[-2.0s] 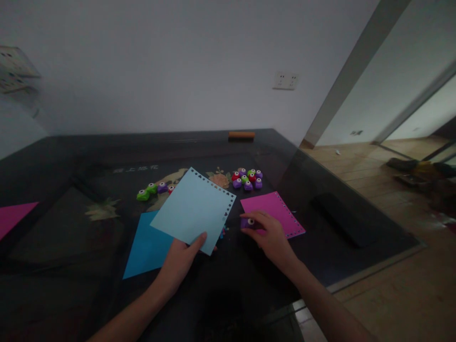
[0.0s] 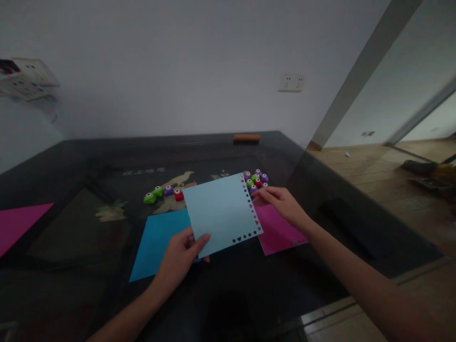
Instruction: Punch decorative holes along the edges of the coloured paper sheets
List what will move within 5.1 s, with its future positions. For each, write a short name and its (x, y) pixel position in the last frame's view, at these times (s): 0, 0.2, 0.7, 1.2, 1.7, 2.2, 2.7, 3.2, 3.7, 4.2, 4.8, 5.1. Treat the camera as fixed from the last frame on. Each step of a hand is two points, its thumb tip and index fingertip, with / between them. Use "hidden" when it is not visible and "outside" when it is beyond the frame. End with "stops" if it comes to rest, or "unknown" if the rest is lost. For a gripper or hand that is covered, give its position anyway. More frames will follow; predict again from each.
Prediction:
light blue paper sheet: (222, 214) (231, 222) (237, 220) (240, 221) (269, 212) (283, 217) (281, 221) stops
left hand: (212, 233)/(211, 235) (219, 241)/(216, 244) (218, 235)/(217, 243) (222, 241)/(223, 242) (238, 231)/(240, 234) (255, 243)/(262, 242) (256, 251)/(264, 235) (257, 251)/(265, 236) (258, 248)/(265, 228) (254, 232)/(254, 211) (254, 232)/(253, 211) (275, 268)/(289, 262)
right hand: (259, 191)/(252, 197) (255, 216)/(250, 217) (257, 215)/(255, 215) (261, 211)/(257, 209) (284, 203)/(283, 202) (296, 209)/(295, 204) (293, 211)/(292, 205) (292, 210)/(291, 205) (297, 209)/(295, 202) (295, 211)/(289, 202) (295, 209)/(288, 200) (284, 198)/(279, 195)

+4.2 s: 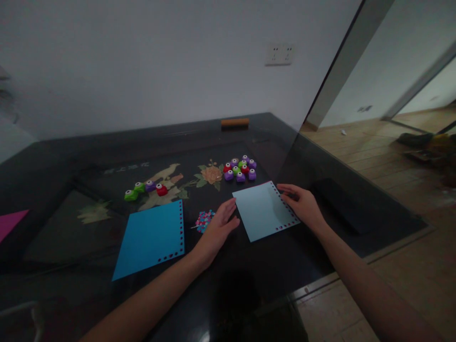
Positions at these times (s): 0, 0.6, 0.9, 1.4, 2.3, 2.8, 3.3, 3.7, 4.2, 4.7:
left hand: (239, 220)/(239, 199) (239, 221)/(238, 199) (259, 254)/(272, 247) (264, 262)/(271, 240) (255, 259)/(264, 243) (257, 260)/(265, 241) (254, 254)/(263, 242) (249, 242)/(257, 233) (245, 236)/(252, 226) (244, 234)/(252, 225)
right hand: (283, 196)/(277, 186) (282, 194)/(276, 185) (272, 183)/(266, 181) (264, 183)/(262, 183) (271, 182)/(267, 182) (269, 182)/(265, 183) (270, 183)/(266, 183) (271, 182)/(267, 182) (274, 185)/(271, 181) (274, 185)/(271, 182)

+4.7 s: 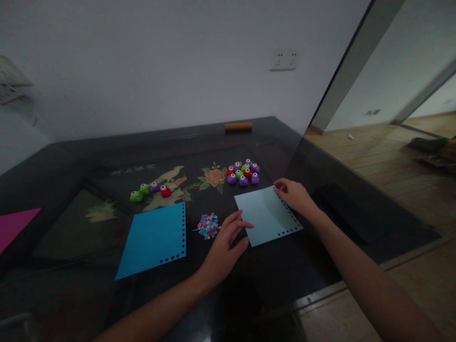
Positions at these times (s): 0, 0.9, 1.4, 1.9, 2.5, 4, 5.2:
bright blue paper sheet: (155, 238) (155, 238) (155, 238) (155, 238) (154, 236) (153, 204) (210, 201)
left hand: (245, 239)/(253, 230) (135, 210)/(141, 205) (150, 226)/(149, 206) (153, 235)/(153, 209) (153, 235)/(153, 209) (141, 209)/(151, 210) (192, 214)/(189, 230)
right hand: (277, 189)/(274, 186) (280, 179)/(279, 178) (185, 210)/(182, 203) (175, 227)/(176, 203) (181, 211)/(178, 206) (179, 190)/(188, 193) (216, 216)/(217, 215)

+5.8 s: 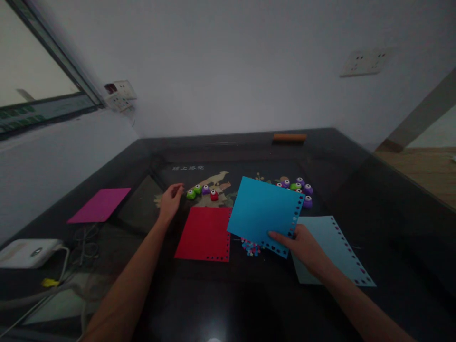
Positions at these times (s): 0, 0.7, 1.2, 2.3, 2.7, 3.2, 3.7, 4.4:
bright blue paper sheet: (266, 215) (269, 212) (276, 206) (285, 201) (274, 208) (266, 216) stops
green craft punch: (191, 195) (189, 195) (190, 189) (247, 242) stops
left hand: (181, 186)/(182, 184) (192, 198)/(188, 194) (196, 193)/(190, 181) (254, 249)/(251, 238) (257, 258)/(253, 239) (257, 255)/(251, 247) (255, 252)/(254, 245) (253, 247)/(249, 246)
right hand: (269, 233)/(268, 234) (271, 232)/(268, 230) (276, 227)/(273, 225) (281, 223)/(277, 219) (273, 232)/(271, 237) (269, 239)/(267, 245) (264, 241)/(267, 246) (263, 238)/(268, 223)

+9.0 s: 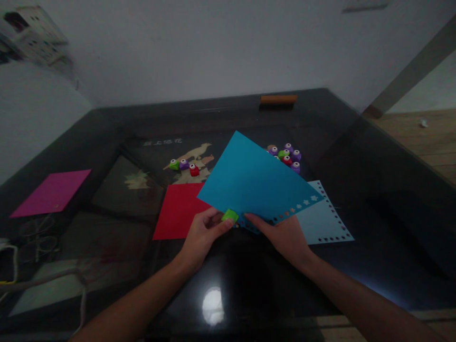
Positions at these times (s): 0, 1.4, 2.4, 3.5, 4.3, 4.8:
bright blue paper sheet: (254, 183) (256, 185) (274, 172) (273, 172) (336, 145) (369, 159)
green craft punch: (230, 218) (232, 219) (229, 219) (223, 216) (224, 212) (250, 191)
left hand: (236, 220)/(235, 213) (239, 224)/(237, 214) (229, 229)/(240, 207) (227, 216)/(237, 204) (229, 214)/(233, 201) (253, 195)/(260, 185)
right hand: (247, 213)/(251, 191) (248, 211)/(254, 190) (261, 199)/(265, 186) (263, 199)/(262, 190) (314, 170)/(310, 172) (348, 183)/(343, 185)

